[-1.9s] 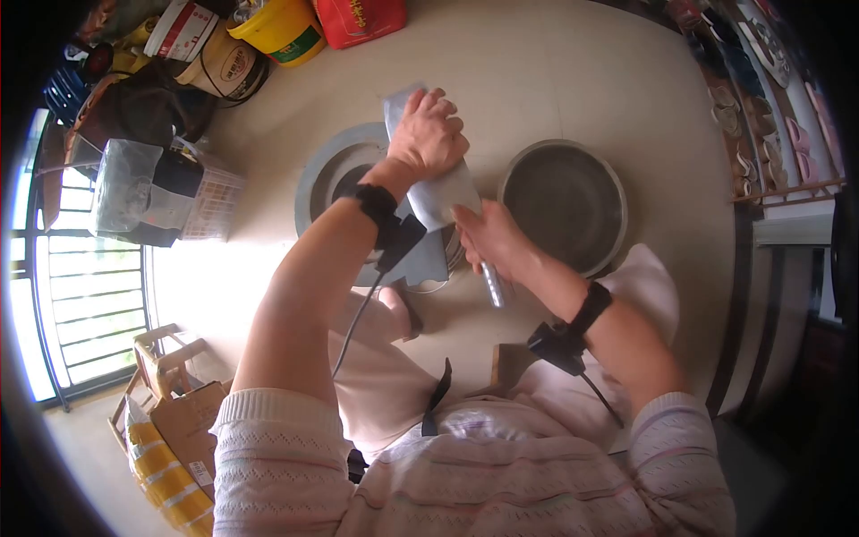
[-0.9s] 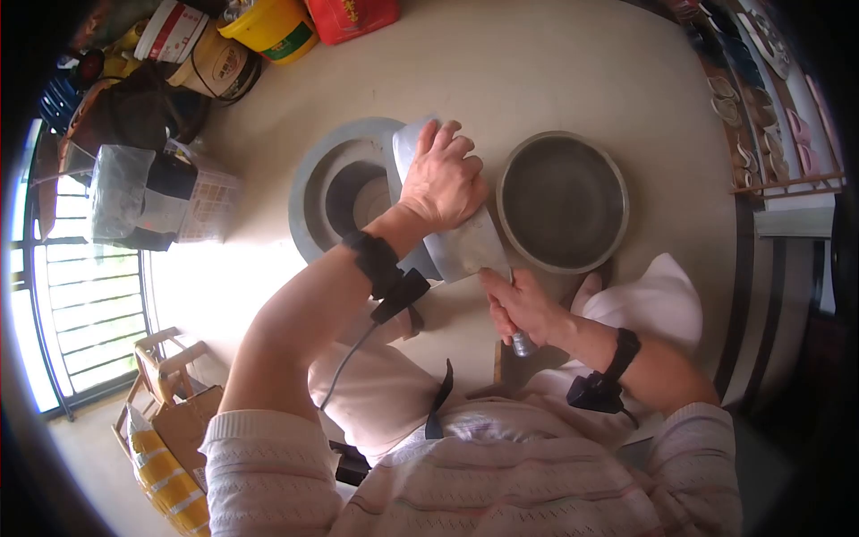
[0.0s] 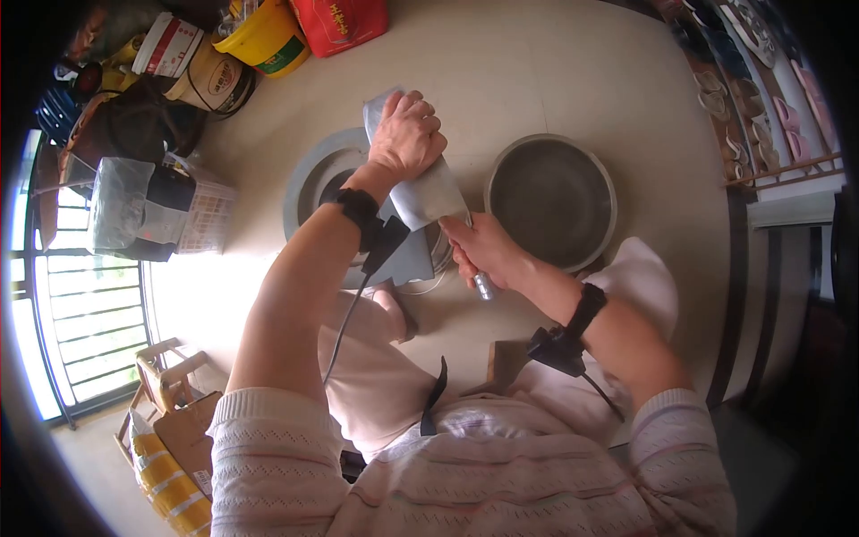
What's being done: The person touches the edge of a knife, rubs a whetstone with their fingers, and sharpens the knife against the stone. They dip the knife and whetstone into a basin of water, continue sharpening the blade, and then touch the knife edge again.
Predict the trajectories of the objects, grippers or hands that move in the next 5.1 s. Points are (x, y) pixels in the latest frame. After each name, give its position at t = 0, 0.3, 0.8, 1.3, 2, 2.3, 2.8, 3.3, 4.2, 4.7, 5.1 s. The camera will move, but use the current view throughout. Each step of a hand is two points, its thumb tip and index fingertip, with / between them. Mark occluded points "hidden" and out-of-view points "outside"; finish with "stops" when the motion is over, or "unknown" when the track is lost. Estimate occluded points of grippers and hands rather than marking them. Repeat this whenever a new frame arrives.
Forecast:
steel cleaver knife: (423, 187) (432, 210) (431, 209) (427, 201) (420, 182) (441, 228) (440, 228) (429, 209) (419, 178) (427, 192) (442, 226)
left hand: (438, 139)/(433, 133) (443, 154)/(439, 150) (444, 155)/(440, 150) (443, 146)/(437, 142) (434, 134)/(429, 130) (454, 169)/(450, 160) (455, 169)/(449, 160) (446, 152)/(441, 144) (436, 125)/(431, 122) (442, 137)/(436, 135) (451, 160)/(448, 154)
right hand: (444, 223)/(457, 247) (450, 245)/(463, 268) (450, 240)/(463, 265) (448, 233)/(462, 256) (440, 215)/(452, 237) (459, 257)/(470, 280) (457, 253)/(466, 275) (447, 242)/(454, 264) (440, 208)/(447, 229) (447, 225)/(456, 245) (460, 252)/(466, 274)

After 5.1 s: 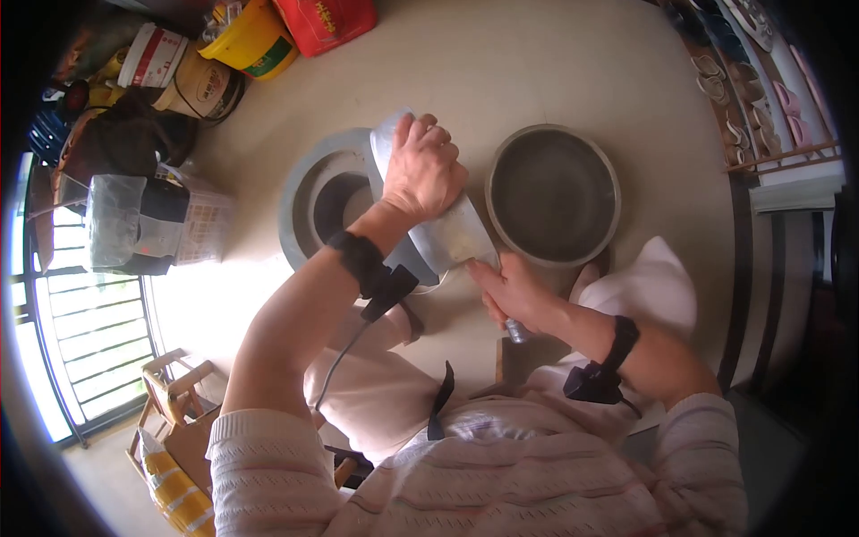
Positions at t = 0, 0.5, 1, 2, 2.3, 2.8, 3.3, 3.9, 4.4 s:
steel cleaver knife: (444, 231) (440, 226) (424, 193) (415, 173) (448, 230) (433, 211) (422, 188) (428, 197) (419, 178)
left hand: (450, 159)/(446, 153) (454, 161)/(448, 152) (439, 133)/(431, 130) (431, 117)/(423, 116) (456, 165)/(452, 158) (448, 150)/(441, 144) (434, 130)/(427, 126) (441, 140)/(435, 136) (433, 125)/(424, 122)
right hand: (464, 258)/(471, 280) (465, 260)/(471, 280) (444, 224)/(455, 247) (436, 203)/(451, 227) (475, 264)/(481, 286) (458, 248)/(463, 266) (443, 223)/(449, 244) (451, 235)/(454, 252) (442, 213)/(450, 235)

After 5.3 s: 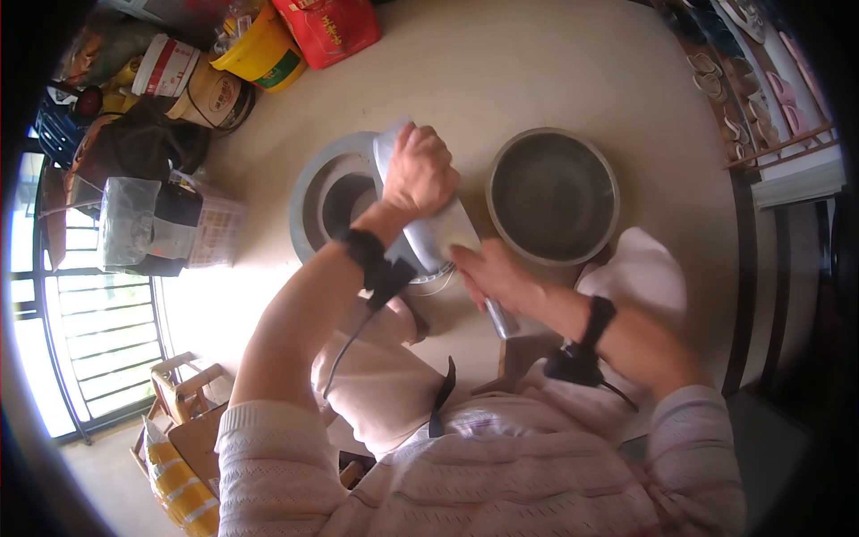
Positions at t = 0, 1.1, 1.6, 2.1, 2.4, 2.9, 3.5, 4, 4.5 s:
steel cleaver knife: (436, 227) (429, 210) (423, 189) (419, 176) (437, 216) (438, 220) (438, 219) (440, 225) (434, 216)
left hand: (452, 171)/(445, 163) (442, 155)/(439, 150) (434, 138)/(431, 133) (430, 129)/(426, 126) (447, 160)/(443, 154) (451, 163)/(445, 159) (451, 163)/(445, 159) (453, 166)/(447, 161) (450, 158)/(442, 153)
right hand: (448, 251)/(466, 275) (449, 234)/(459, 256) (436, 209)/(447, 233) (431, 201)/(445, 224) (456, 235)/(468, 259) (455, 240)/(467, 264) (456, 242)/(467, 266) (457, 245)/(466, 272) (451, 239)/(459, 260)

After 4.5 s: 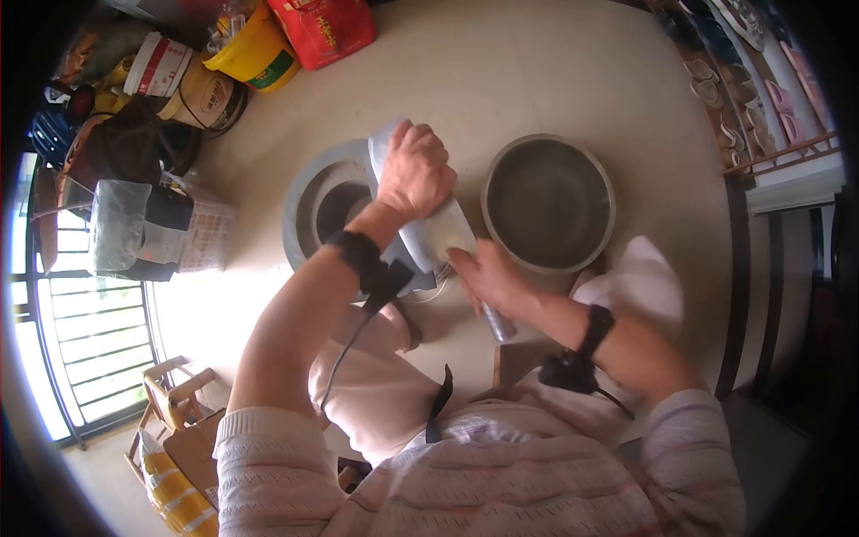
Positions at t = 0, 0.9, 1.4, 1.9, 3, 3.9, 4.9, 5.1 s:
steel cleaver knife: (432, 228) (417, 188) (424, 204) (431, 222) (425, 216) (432, 230) (419, 194) (439, 240)
left hand: (448, 169)/(440, 163) (432, 137)/(424, 136) (435, 149)/(431, 146) (442, 166)/(440, 158) (440, 160)/(435, 157) (445, 173)/(441, 165) (431, 141)/(425, 140) (451, 180)/(445, 174)
right hand: (449, 253)/(457, 274) (431, 210)/(444, 233) (441, 227)/(454, 251) (449, 247)/(461, 269) (442, 242)/(451, 261) (445, 254)/(455, 273) (438, 223)/(447, 244) (457, 258)/(465, 281)

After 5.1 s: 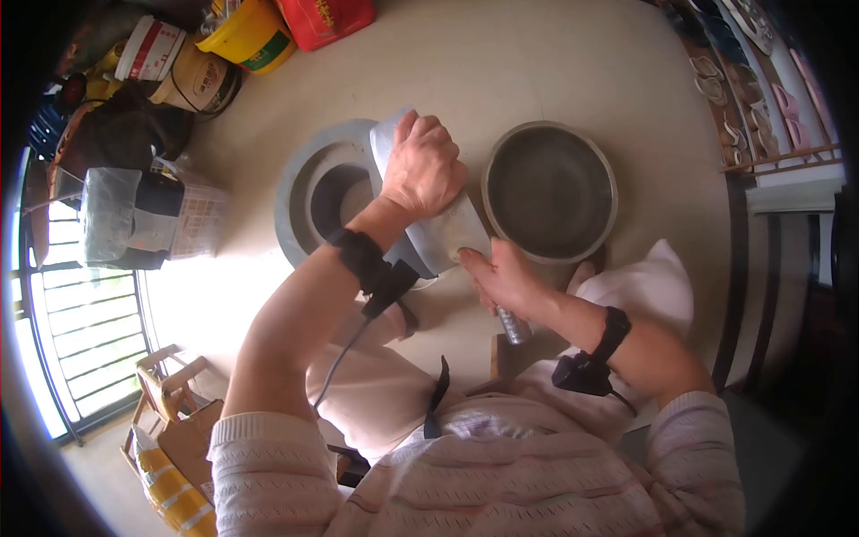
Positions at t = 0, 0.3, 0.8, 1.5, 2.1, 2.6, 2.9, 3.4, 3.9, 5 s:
steel cleaver knife: (442, 228) (422, 177) (425, 185) (420, 183) (425, 193) (421, 179) (437, 215) (440, 224) stops
left hand: (455, 165)/(448, 158) (434, 122)/(426, 120) (438, 127)/(430, 126) (431, 128)/(424, 127) (438, 135)/(432, 131) (432, 123)/(425, 120) (449, 153)/(442, 148) (456, 161)/(448, 157) stops
right hand: (460, 248)/(469, 272) (438, 202)/(450, 226) (443, 209)/(460, 238) (440, 209)/(450, 231) (443, 221)/(454, 246) (440, 208)/(449, 231) (457, 245)/(467, 266) stops

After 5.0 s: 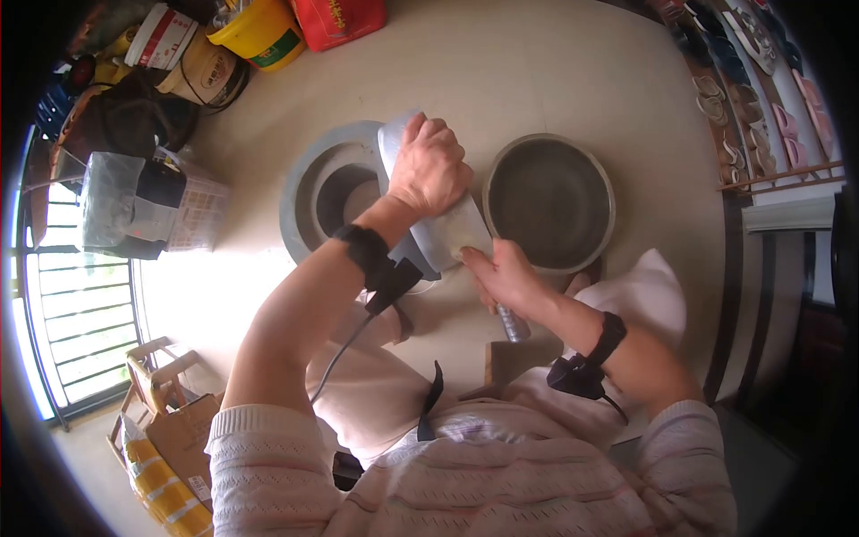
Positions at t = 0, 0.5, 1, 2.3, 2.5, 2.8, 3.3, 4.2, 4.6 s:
steel cleaver knife: (444, 226) (440, 222) (435, 209) (431, 189) (430, 192) (426, 175) (444, 218) (547, 315) (503, 318)
left hand: (459, 167)/(454, 161) (459, 165)/(451, 159) (452, 154)/(446, 150) (445, 135)/(439, 133) (445, 138)/(438, 135) (440, 124)/(432, 123) (459, 164)/(449, 161) (459, 290)/(466, 288) (445, 330)/(469, 321)
right hand: (462, 249)/(470, 273) (459, 249)/(466, 271) (453, 239)/(464, 260) (450, 212)/(459, 237) (446, 219)/(455, 241) (443, 197)/(455, 219) (460, 248)/(478, 270) (560, 367)/(557, 382) (529, 376)/(517, 391)

